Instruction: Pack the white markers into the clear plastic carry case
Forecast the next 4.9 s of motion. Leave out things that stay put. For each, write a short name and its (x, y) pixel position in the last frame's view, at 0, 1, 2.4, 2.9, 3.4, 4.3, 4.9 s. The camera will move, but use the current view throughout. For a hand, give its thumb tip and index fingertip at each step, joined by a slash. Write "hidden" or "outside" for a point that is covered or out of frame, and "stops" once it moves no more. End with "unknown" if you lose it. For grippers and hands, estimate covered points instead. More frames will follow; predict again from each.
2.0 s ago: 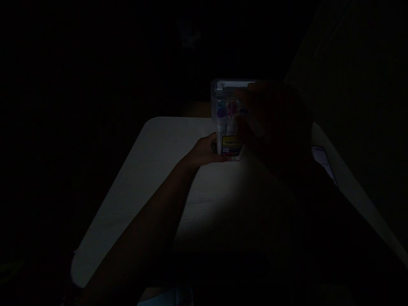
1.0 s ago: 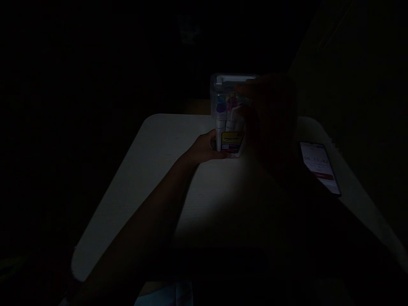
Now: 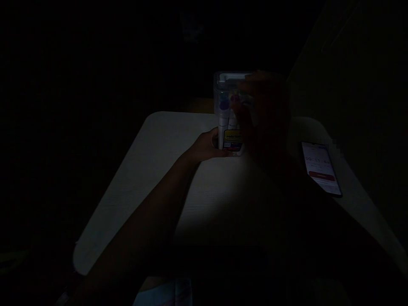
right hand: (240, 102)/(222, 72) (228, 110)/(214, 70) (233, 123)/(224, 82) (235, 121)/(227, 80) (238, 122)/(227, 86) (232, 116)/(224, 90) (234, 107)/(225, 88)

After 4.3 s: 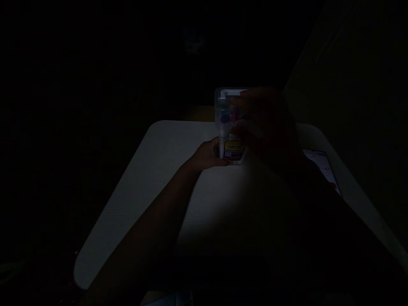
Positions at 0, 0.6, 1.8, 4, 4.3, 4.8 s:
left hand: (233, 165)/(231, 145) (233, 165)/(231, 145) (232, 165)/(230, 145) (200, 138)/(197, 121) (208, 143)/(201, 132) (208, 140)/(202, 133)
right hand: (233, 128)/(225, 104) (235, 120)/(225, 102) (247, 111)/(225, 104) (247, 144)/(252, 135) (248, 144)/(251, 133) unknown

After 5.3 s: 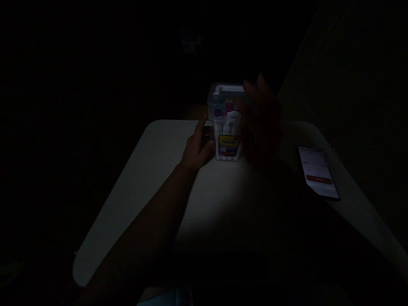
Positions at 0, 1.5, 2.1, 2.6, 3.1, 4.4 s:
left hand: (214, 144)/(210, 117) (230, 154)/(224, 138) (230, 157)/(224, 139) (229, 161)/(223, 138) (229, 161)/(223, 141) (230, 162)/(228, 143)
right hand: (239, 126)/(223, 103) (234, 121)/(227, 122) (243, 116)/(235, 93) (242, 114)/(245, 82) (240, 112)/(247, 83) (259, 95)/(255, 101)

